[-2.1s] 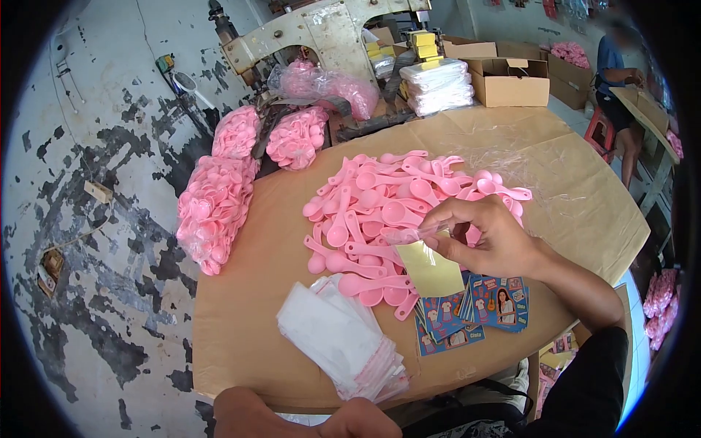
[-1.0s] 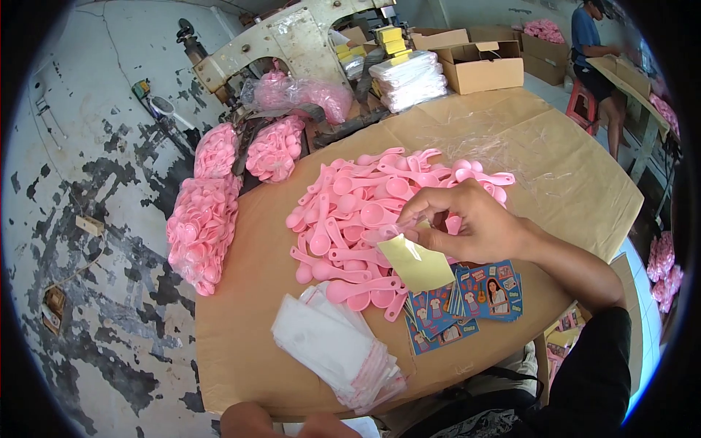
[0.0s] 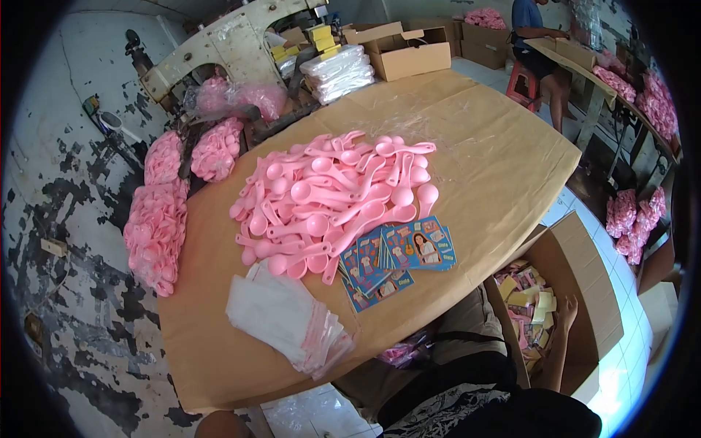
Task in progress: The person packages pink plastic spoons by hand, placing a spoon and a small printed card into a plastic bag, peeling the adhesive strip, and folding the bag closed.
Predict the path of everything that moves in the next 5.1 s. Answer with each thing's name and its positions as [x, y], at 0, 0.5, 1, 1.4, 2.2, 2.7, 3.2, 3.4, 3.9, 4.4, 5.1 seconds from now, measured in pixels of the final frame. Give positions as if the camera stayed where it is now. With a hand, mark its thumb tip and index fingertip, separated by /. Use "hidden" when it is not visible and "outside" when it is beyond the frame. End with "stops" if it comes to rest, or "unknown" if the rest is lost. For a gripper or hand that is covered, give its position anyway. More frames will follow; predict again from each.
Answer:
clear plastic bag: hidden hidden [272, 325] [270, 310] [243, 259] [219, 249] [188, 274] [189, 276] [191, 284] [191, 252] [226, 269]
blue printed card with yellow back: [423, 244] [423, 244] [423, 244] [423, 244] [423, 244] [423, 244] [301, 234] [269, 249] [265, 239] [246, 256] [213, 278]
left hand: [246, 309]/[242, 288] outside/[212, 430] unknown
right hand: [565, 293]/[569, 289] [519, 227]/[509, 208] [289, 319]/[271, 291] [291, 305]/[279, 283] [295, 264]/[300, 273] [431, 238]/[426, 216] [309, 241]/[304, 236] [274, 258]/[269, 251] [268, 245]/[268, 243] [264, 260]/[263, 261] [238, 260]/[244, 257]

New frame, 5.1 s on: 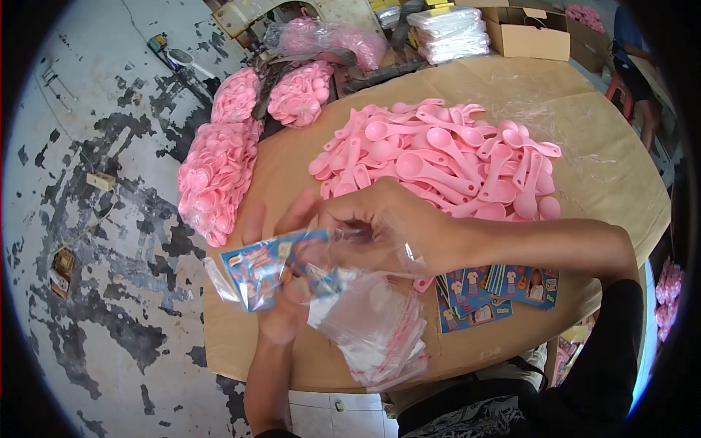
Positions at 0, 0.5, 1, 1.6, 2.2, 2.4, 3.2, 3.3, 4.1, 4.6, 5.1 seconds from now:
clear plastic bag: [301, 265] [244, 243] [248, 238] [289, 251] [347, 216] [418, 244] [423, 240] [422, 241] [427, 275] stops
blue printed card with yellow back: [280, 269] [235, 248] [239, 244] [278, 253] [329, 231] [431, 271] [434, 260] [433, 260] [433, 296] [431, 297] [427, 299]
pink plastic spoon: hidden [437, 135] [346, 191] [329, 251] [363, 202] [410, 224] [420, 231] [418, 233] hidden hidden hidden
left hand: [280, 276]/[279, 220] [251, 249]/[229, 207] [246, 238]/[237, 201] [285, 275]/[291, 207] [280, 227]/[289, 200] [340, 243]/[326, 192] [371, 193]/[388, 177] [372, 195]/[387, 177] [393, 218]/[404, 216] [393, 210]/[407, 208] [395, 216]/[406, 211]
right hand: [323, 259]/[329, 250] [448, 155]/[458, 135] [361, 185]/[352, 183] [351, 251]/[336, 239] [424, 117]/[413, 121] [413, 156]/[418, 156] [405, 166]/[398, 157] [393, 138]/[387, 130] [412, 195]/[404, 182] [414, 203]/[412, 188] [409, 188]/[409, 178]

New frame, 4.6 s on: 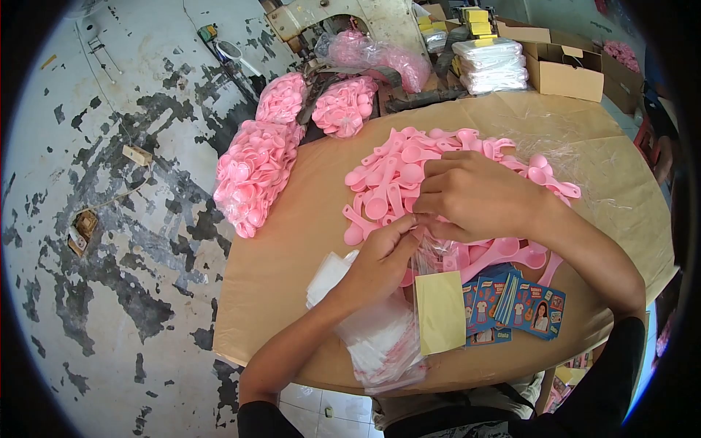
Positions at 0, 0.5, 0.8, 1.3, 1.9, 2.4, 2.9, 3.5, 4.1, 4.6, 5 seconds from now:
clear plastic bag: [438, 292] [436, 294] [434, 286] [435, 283] [438, 279] [423, 256] [412, 245] [389, 244] [396, 225] [398, 246] [398, 257]
blue printed card with yellow back: [440, 311] [437, 313] [435, 303] [437, 300] [442, 298] [430, 277] [416, 268] [391, 259] [396, 233] [398, 251] [399, 262]
thin adhesive backing strip: hidden hidden hidden hidden [440, 171] [534, 102] hidden hidden hidden hidden hidden
left hand: [419, 228]/[432, 228] [420, 233]/[430, 230] [417, 218]/[431, 216] [415, 217]/[430, 216] [405, 222]/[424, 213] [390, 199]/[409, 186] [370, 197]/[376, 169] [381, 193]/[398, 174] [373, 193]/[387, 171] [381, 212]/[396, 204] [376, 216]/[394, 218]
right hand: [439, 224]/[439, 211] [436, 210]/[437, 202] [427, 212]/[423, 197] [422, 214]/[422, 202] [456, 137]/[461, 125] [543, 92]/[532, 91] [409, 228]/[406, 200] [413, 214]/[401, 208] [424, 181]/[396, 168] [433, 204]/[406, 211] [437, 214]/[414, 222]

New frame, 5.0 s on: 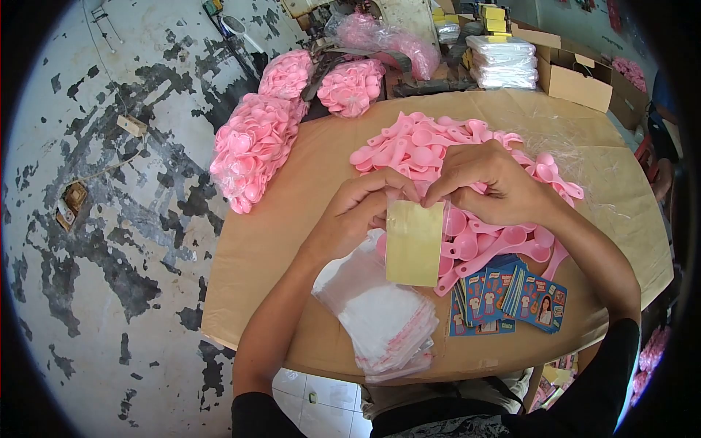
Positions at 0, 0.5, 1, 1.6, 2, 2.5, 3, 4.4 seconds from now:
clear plastic bag: [414, 239] [397, 238] [415, 230] [423, 237] [449, 264] [468, 278] [552, 306] [570, 311]
blue printed card with yellow back: [414, 243] [397, 242] [416, 235] [424, 242] [449, 267] [468, 280] [550, 311] [564, 319]
left hand: [393, 194]/[411, 197] [379, 188]/[393, 198] [408, 201]/[380, 199] [409, 199]/[375, 204] [440, 225]/[410, 229] [459, 241]/[428, 245] [553, 266]/[520, 268] [542, 275]/[550, 262]
right hand: [456, 197]/[433, 203] [449, 198]/[423, 203] [454, 188]/[439, 197] [431, 197]/[424, 177] [559, 251]/[552, 234] [647, 263]/[652, 245] [613, 209]/[611, 198] [568, 332]/[573, 302]

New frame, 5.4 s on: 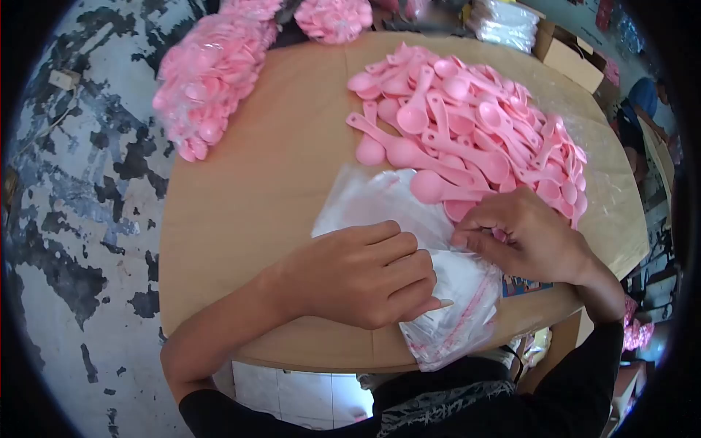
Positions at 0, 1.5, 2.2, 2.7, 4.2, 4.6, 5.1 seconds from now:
clear plastic bag: [392, 214] [394, 146] [394, 146] [461, 163] [432, 133] [444, 151] [601, 160]
blue printed card with yellow back: hidden [539, 179] [480, 162] [456, 172] [391, 131] [407, 149] [556, 152]
pink plastic spoon: hidden hidden hidden hidden [558, 123] [494, 157] [631, 167]
left hand: [415, 290]/[414, 279] [477, 152]/[462, 141] [488, 160]/[475, 142] [463, 142]/[447, 101] [452, 137]/[427, 79] [481, 146]/[445, 91] [499, 167]/[471, 121]
right hand: [465, 241]/[469, 239] [564, 180]/[551, 178] [518, 174]/[501, 161] [518, 177]/[502, 162] [594, 97]/[576, 117] [556, 147]/[529, 182] [649, 153]/[646, 150]

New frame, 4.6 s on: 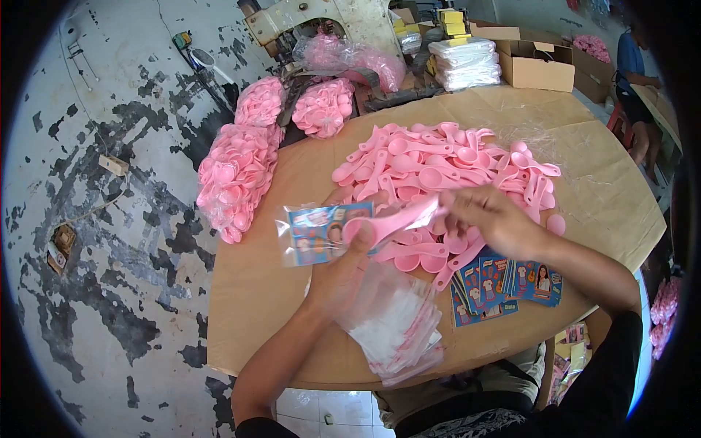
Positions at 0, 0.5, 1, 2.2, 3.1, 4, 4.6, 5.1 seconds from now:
clear plastic bag: [345, 230] [421, 208] [487, 246] [445, 290] [443, 278] [463, 283] stops
blue printed card with yellow back: [331, 232] [398, 214] [512, 250] [454, 305] [452, 288] [466, 298] stops
pink plastic spoon: [392, 222] [473, 195] [478, 246] [432, 281] [426, 269] [455, 271] [452, 271] [451, 264]
left hand: [363, 222]/[349, 189] [366, 235]/[374, 202] [440, 290]/[432, 222] [407, 250]/[423, 245] [392, 236]/[407, 223] [437, 256]/[446, 237] [430, 251]/[444, 233] [435, 255]/[443, 238]
right hand: [446, 196]/[441, 230] [497, 167]/[499, 165] [446, 211]/[470, 209] [419, 240]/[415, 224] [559, 123]/[549, 118] [469, 265]/[456, 251] [475, 260]/[457, 244] [487, 244]/[465, 234]

